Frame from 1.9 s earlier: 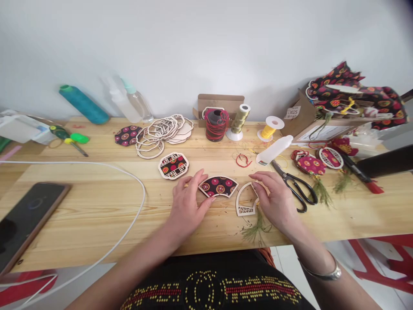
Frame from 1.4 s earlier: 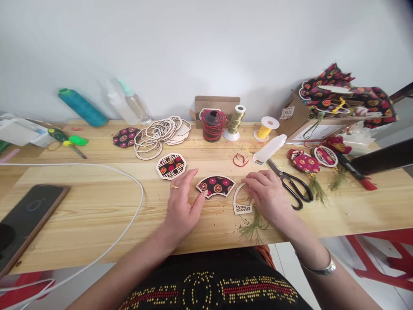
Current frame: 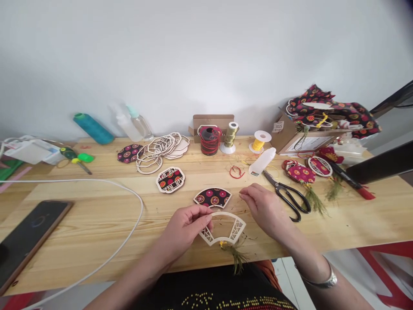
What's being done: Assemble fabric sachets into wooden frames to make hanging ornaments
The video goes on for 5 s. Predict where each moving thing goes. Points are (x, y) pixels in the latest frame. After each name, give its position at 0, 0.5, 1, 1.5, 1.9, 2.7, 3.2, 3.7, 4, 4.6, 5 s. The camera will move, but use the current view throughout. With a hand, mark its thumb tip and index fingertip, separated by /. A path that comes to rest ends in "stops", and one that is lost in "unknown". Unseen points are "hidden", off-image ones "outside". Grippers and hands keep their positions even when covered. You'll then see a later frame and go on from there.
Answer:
fan-shaped wooden lattice frame with green tassel: (222, 227) (227, 235) (223, 236) (205, 268) (210, 279) (207, 272) (203, 263) (200, 266) (204, 260) (207, 246) (208, 247)
red cord loop: (236, 172) (235, 172) (239, 175) (238, 209) (248, 209) (238, 213) (226, 214) (242, 206) (232, 209) (226, 199) (225, 209)
left hand: (213, 215)/(216, 218) (215, 221)/(218, 223) (209, 219)/(218, 210) (225, 212)/(225, 192) (234, 229)/(236, 234) (235, 218)/(238, 221) (225, 213)/(225, 225) (225, 224)/(225, 231) (226, 213)/(231, 209) (221, 204)/(225, 208) (223, 207)/(229, 216)
right hand: (243, 194)/(240, 198) (240, 182)/(238, 184) (242, 178)/(240, 183) (241, 207)/(246, 217) (262, 199)/(260, 204) (247, 201)/(244, 206) (225, 198)/(228, 203) (242, 190)/(246, 196) (231, 192)/(236, 199) (234, 193)/(225, 187) (227, 201)/(225, 190)

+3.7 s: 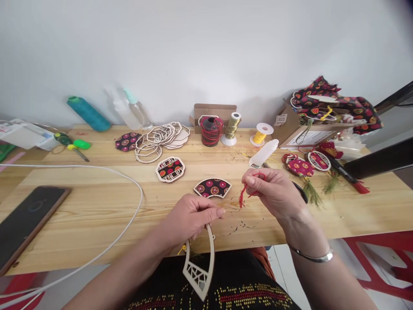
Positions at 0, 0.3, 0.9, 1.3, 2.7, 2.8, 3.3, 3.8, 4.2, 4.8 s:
fan-shaped wooden lattice frame with green tassel: (200, 250) (205, 245) (207, 232) (208, 233) (204, 249) (205, 247) (218, 229) (219, 228) (198, 227) (184, 210)
red cord loop: (243, 195) (232, 197) (226, 188) (224, 197) (228, 207) (227, 207) (234, 191) (239, 189) (235, 201) (229, 192)
left hand: (225, 212)/(224, 219) (226, 201)/(230, 198) (221, 193)/(224, 197) (223, 196)/(228, 205) (228, 210)/(227, 223) (227, 207)/(227, 220) (218, 202)/(222, 199) (222, 211)/(224, 210) (193, 211)/(195, 208) (202, 195)/(202, 172)
right hand: (244, 178)/(247, 185) (233, 181)/(236, 188) (235, 182)/(226, 176) (227, 190)/(225, 180) (231, 210)/(219, 210) (231, 207)/(222, 209) (235, 191)/(235, 198) (241, 191)/(240, 196) (241, 202)/(239, 208) (234, 188)/(228, 191)

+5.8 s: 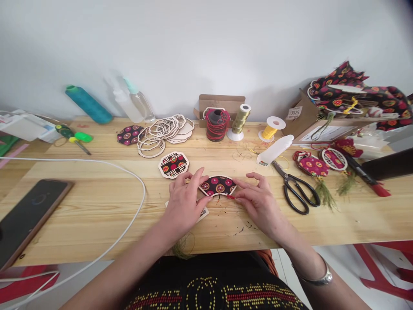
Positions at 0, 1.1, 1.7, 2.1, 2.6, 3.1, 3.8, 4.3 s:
fan-shaped floral sachet with wooden rim: (217, 185) (219, 187) (223, 175) (230, 165) stops
red cord loop: (231, 197) (249, 187) (252, 185) (253, 184) (237, 195) (232, 198) stops
left hand: (208, 193)/(205, 169) (209, 198)/(204, 172) (215, 183)/(212, 159) (225, 175)/(222, 153) (238, 195)/(243, 195) (233, 195)/(238, 200) (231, 193)/(235, 197) (230, 193)/(233, 195)
right hand: (239, 196)/(232, 200) (255, 189)/(251, 191) (258, 190)/(254, 189) (258, 188)/(254, 189) (239, 193)/(235, 199) (232, 197)/(230, 206) stops

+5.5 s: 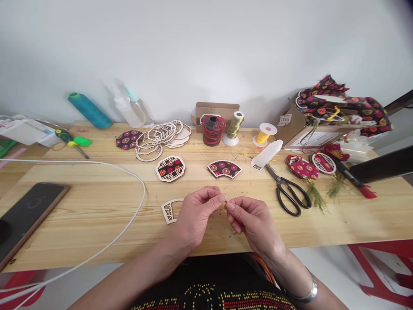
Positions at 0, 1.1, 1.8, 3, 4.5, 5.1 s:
red cord loop: (226, 203) (226, 204) (227, 197) (222, 220) (174, 206) (177, 205)
left hand: (226, 196)/(223, 202) (224, 197)/(222, 207) (232, 201)/(233, 198) (230, 206)/(234, 214) (176, 201)/(179, 199) (176, 203)/(182, 199)
right hand: (226, 202)/(228, 214) (228, 202)/(231, 219) (231, 197)/(231, 213) (230, 199)/(232, 205) (222, 176)/(210, 161) (224, 174)/(207, 164)

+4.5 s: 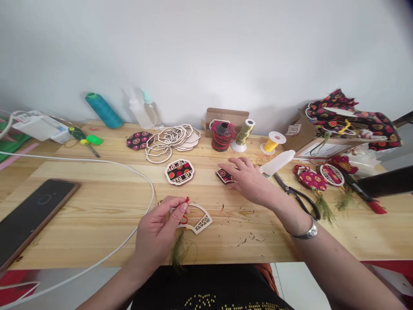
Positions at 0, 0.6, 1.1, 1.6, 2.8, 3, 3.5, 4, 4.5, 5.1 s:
red cord loop: (185, 210) (188, 209) (188, 210) (190, 210) (228, 198) stops
left hand: (187, 205)/(191, 203) (187, 207)/(193, 203) (188, 206)/(194, 202) (190, 206)/(195, 202) (225, 195)/(227, 201) (225, 196)/(227, 201) (225, 195)/(227, 201) (224, 197)/(227, 203) (224, 196)/(228, 202) (226, 197)/(232, 200)
right hand: (231, 181)/(219, 166) (233, 179)/(216, 168) (232, 178)/(217, 174) (232, 179)/(216, 174) (265, 192)/(252, 185) (264, 191)/(251, 184) (263, 191)/(248, 182) (263, 190)/(247, 180) (261, 186)/(249, 179) (234, 180)/(230, 171)

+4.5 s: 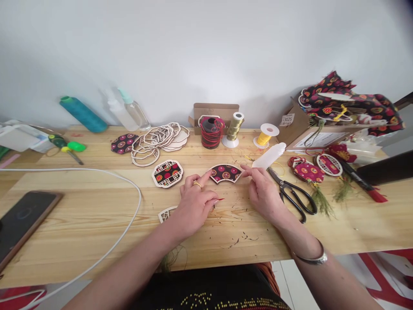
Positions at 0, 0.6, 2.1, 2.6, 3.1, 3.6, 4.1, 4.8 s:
left hand: (215, 197)/(220, 203) (216, 198)/(223, 201) (217, 197)/(224, 200) (217, 197)/(222, 202) (217, 195)/(222, 199) (206, 184)/(214, 183) (209, 187)/(216, 188) (209, 187)/(215, 188)
right hand: (253, 184)/(240, 177) (225, 179)/(221, 169) stops

